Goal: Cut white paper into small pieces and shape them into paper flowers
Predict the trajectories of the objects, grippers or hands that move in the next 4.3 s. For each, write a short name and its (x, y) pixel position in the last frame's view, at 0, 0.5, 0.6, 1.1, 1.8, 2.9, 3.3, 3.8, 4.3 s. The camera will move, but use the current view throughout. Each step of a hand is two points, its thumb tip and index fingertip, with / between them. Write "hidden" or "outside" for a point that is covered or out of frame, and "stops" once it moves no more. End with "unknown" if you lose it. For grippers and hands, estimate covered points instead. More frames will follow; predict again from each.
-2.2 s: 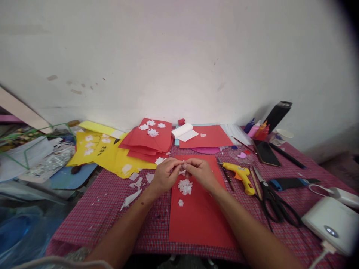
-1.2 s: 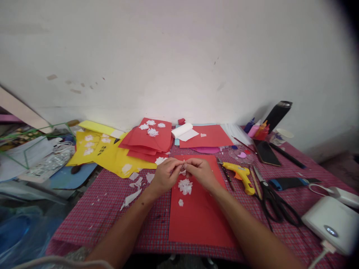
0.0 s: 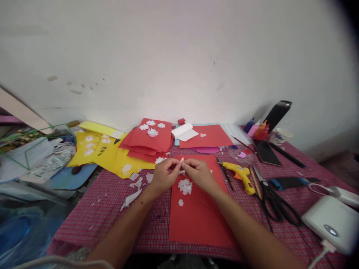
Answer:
small white paper piece: (182, 161) (181, 162) (181, 161) (180, 161) (179, 160) (179, 161) (178, 160) (181, 164) (169, 162)
small white paper square: hidden hidden hidden hidden hidden (191, 158) (194, 153) (188, 160) (179, 167)
left hand: (179, 165)/(181, 167) (176, 163)/(177, 165) (175, 162)/(175, 165) (174, 159)/(172, 162) (175, 160)/(172, 162) (175, 161)/(173, 163) (175, 160)/(173, 162) (178, 164)/(177, 165) (173, 163)/(174, 160)
right hand: (183, 165)/(182, 170) (187, 162)/(187, 168) (189, 162)/(188, 167) (192, 159)/(192, 162) (191, 159)/(189, 164) (192, 155)/(192, 161) (197, 151)/(196, 156) (190, 158)/(187, 161) (187, 160)/(184, 159)

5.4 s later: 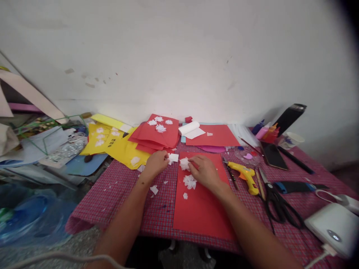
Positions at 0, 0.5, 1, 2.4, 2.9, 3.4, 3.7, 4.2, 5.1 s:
small white paper piece: (174, 158) (181, 160) (186, 163) (190, 160) stops
left hand: (167, 160)/(168, 160) (179, 158)/(178, 159) (186, 164)/(186, 158) (187, 163)/(187, 164) (186, 160)/(186, 161) (186, 162)/(190, 161) stops
right hand: (191, 164)/(188, 164) (188, 162)/(187, 158) (191, 157)/(192, 165) (192, 156)/(193, 164) (189, 162)/(192, 166) stops

